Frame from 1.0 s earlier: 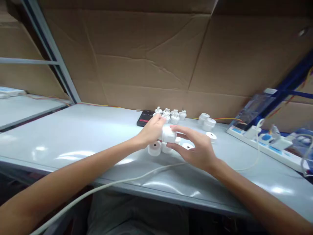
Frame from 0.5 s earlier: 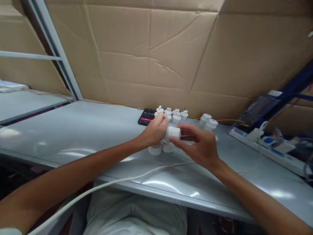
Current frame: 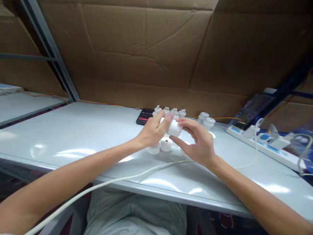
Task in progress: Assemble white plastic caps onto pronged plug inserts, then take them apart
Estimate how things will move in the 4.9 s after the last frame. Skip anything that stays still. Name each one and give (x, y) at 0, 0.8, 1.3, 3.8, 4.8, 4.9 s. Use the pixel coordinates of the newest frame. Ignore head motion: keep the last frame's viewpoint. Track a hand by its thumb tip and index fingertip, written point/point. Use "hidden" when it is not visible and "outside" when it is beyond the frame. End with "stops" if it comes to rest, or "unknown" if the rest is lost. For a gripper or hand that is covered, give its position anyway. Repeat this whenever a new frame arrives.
white plastic cap: (177, 129) (180, 128) (178, 129) (193, 113) stops
white pronged plug insert: (168, 125) (169, 125) (170, 127) (192, 118) hidden hidden
white pronged plug insert: (182, 113) (182, 113) (182, 113) (182, 113) (172, 122) (171, 120)
left hand: (175, 112)/(167, 124) (174, 124)/(171, 119) (172, 115)/(167, 125) (169, 136)/(171, 132) (174, 127)/(173, 119) (172, 122)/(170, 117)
right hand: (173, 137)/(177, 127) (176, 129)/(173, 124) (174, 138)/(173, 125) (192, 112)/(192, 111) (179, 120)/(179, 121) (174, 126)/(176, 121)

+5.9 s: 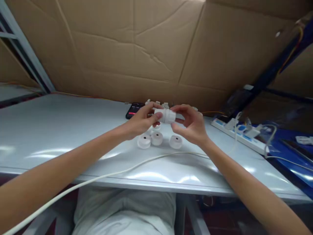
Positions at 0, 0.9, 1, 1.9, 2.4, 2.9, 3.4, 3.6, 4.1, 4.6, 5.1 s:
white plastic cap: (171, 116) (173, 117) (174, 118) (174, 119) (176, 122) (188, 111) stops
white pronged plug insert: (160, 116) (162, 116) (163, 118) (163, 119) (166, 123) (183, 113) (185, 118) stops
white plastic cap: (196, 129) (196, 129) (196, 129) (196, 129) (196, 129) (196, 129) (196, 129) (196, 129) (196, 129) (186, 123) (170, 118)
white pronged plug insert: (165, 112) (165, 112) (165, 112) (165, 112) (165, 112) (165, 112) (165, 112) (165, 112) (168, 111) (175, 115) (157, 119)
left hand: (168, 114)/(163, 112) (169, 122)/(164, 113) (169, 125)/(163, 113) (171, 126)/(165, 116) (170, 130)/(168, 123) (164, 130)/(166, 124) (162, 137)/(167, 129) (163, 137)/(166, 130) (172, 113)/(165, 108) (176, 122)/(176, 112) (170, 120)/(163, 119)
right hand: (170, 125)/(173, 114) (170, 121)/(173, 114) (170, 121)/(173, 114) (174, 114)/(171, 115) (176, 120)/(169, 121) (184, 113)/(188, 107) (187, 115)/(189, 113) (187, 114)/(189, 113) (196, 130)/(194, 127) (184, 126)/(184, 122) (169, 123)/(166, 113)

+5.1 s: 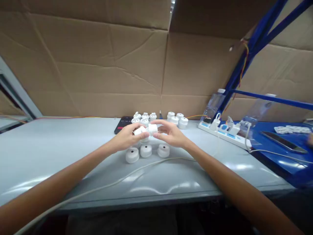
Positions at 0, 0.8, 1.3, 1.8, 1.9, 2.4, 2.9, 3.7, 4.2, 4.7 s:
white plastic cap: (153, 129) (154, 138) (154, 132) (155, 134) (154, 134) (161, 136) (160, 123) (161, 114) stops
white pronged plug insert: (141, 133) (143, 134) (142, 129) (145, 133) (143, 133) (149, 132) (153, 124) (159, 117) (161, 119) (161, 119)
white plastic cap: (163, 151) (163, 151) (163, 151) (163, 151) (163, 151) (163, 151) (163, 151) (163, 151) (165, 148) (163, 126)
white pronged plug insert: (153, 117) (153, 117) (153, 117) (153, 117) (153, 117) (153, 117) (153, 117) (153, 117) (153, 116) (150, 125)
left hand: (152, 132)/(148, 131) (147, 130)/(149, 131) (147, 133)/(145, 121) (145, 136)/(149, 122) (145, 129)/(146, 125) (143, 134)/(148, 131) (143, 130)/(146, 126) (138, 135)/(138, 138) (154, 119)/(155, 115) (149, 130)/(153, 123)
right hand: (152, 135)/(149, 125) (148, 133)/(146, 136) (150, 124)/(147, 127) (152, 124)/(147, 129) (149, 128)/(146, 127) (156, 126)/(150, 131) (156, 118)/(158, 116) (158, 117)/(157, 111) (161, 154)/(157, 145) (162, 125)/(161, 126)

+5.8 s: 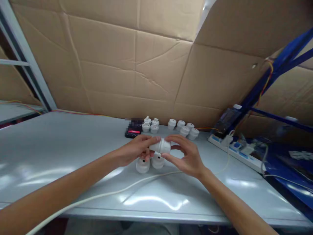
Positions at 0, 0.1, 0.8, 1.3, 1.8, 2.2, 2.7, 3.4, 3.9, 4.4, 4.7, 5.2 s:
white plastic cap: (166, 147) (168, 146) (170, 148) (171, 148) (163, 138) (164, 119) stops
white pronged plug insert: (156, 145) (158, 144) (160, 147) (161, 148) (156, 139) (162, 123) (163, 126) stops
white plastic cap: (158, 161) (158, 161) (158, 161) (158, 161) (158, 161) (158, 161) (158, 161) (167, 157) (164, 141) (159, 146) (160, 143) (156, 148)
white pronged plug insert: (155, 129) (155, 129) (155, 129) (155, 129) (155, 129) (155, 129) (155, 129) (158, 125) (151, 141) (150, 145) (151, 142) (147, 147)
left hand: (163, 137)/(159, 150) (165, 148)/(161, 144) (163, 156)/(162, 146) (163, 156)/(162, 149) (156, 146)/(155, 141) (147, 141)/(149, 134) (146, 141)/(147, 137) (158, 130)/(157, 123) (156, 147)/(152, 139) (157, 138)/(151, 153) (159, 143)/(157, 141) (155, 136)/(153, 154)
right hand: (164, 154)/(164, 143) (165, 147)/(165, 141) (171, 138)/(165, 136) (167, 144)/(165, 145) (161, 138)/(162, 132) (162, 120)/(163, 117) (157, 129)/(158, 126) (165, 161)/(163, 154) (166, 150)/(163, 137) (160, 154)/(157, 144) (159, 151)/(159, 140) (157, 156)/(154, 145)

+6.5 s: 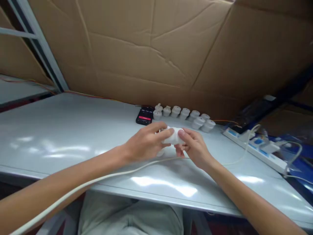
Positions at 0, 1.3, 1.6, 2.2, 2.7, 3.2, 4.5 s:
white plastic cap: (179, 136) (188, 117) stops
white pronged plug insert: (169, 135) (186, 122) stops
white plastic cap: (166, 132) (166, 132) (176, 136) (176, 133) (175, 137) (179, 138) (168, 108)
white pronged plug insert: (167, 112) (168, 110) (170, 111) (165, 127) (165, 134) (169, 136) (167, 113)
left hand: (169, 142)/(173, 137) (170, 114)/(168, 108) (170, 113)/(170, 106) (172, 129)/(167, 126) (173, 123)/(166, 140) (167, 141)/(171, 138) (163, 138)/(162, 141)
right hand: (177, 130)/(174, 140) (173, 139)/(167, 131) (178, 139)/(177, 133) (176, 141)/(181, 129) (180, 145)/(176, 144) (179, 129)/(174, 136) (168, 110)/(169, 110)

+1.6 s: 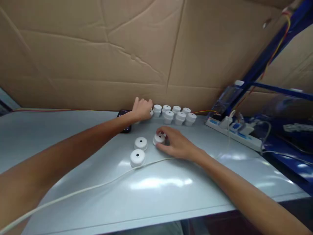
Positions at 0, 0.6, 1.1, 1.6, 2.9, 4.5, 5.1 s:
white plastic cap: (159, 138) (151, 140) (147, 146) (153, 146) (147, 110) stops
white pronged plug insert: (150, 112) (133, 138) (132, 148) (140, 148) (146, 116) stops
white plastic cap: (141, 144) (141, 144) hidden hidden hidden (152, 137) (147, 140)
white pronged plug insert: (134, 119) (134, 119) (134, 119) (134, 119) (134, 119) (137, 139) (134, 142)
left hand: (150, 115)/(149, 107) (140, 140)/(139, 135) (140, 133)/(138, 153) (140, 154)/(144, 149) (137, 149)/(138, 152) (141, 126)/(142, 143) (141, 129)/(139, 145)
right hand: (158, 143)/(156, 137) (150, 151)/(153, 136) (155, 155)/(146, 159) (150, 137)/(150, 145) (147, 112)/(149, 111) (155, 144)/(143, 140) (153, 149)/(137, 150)

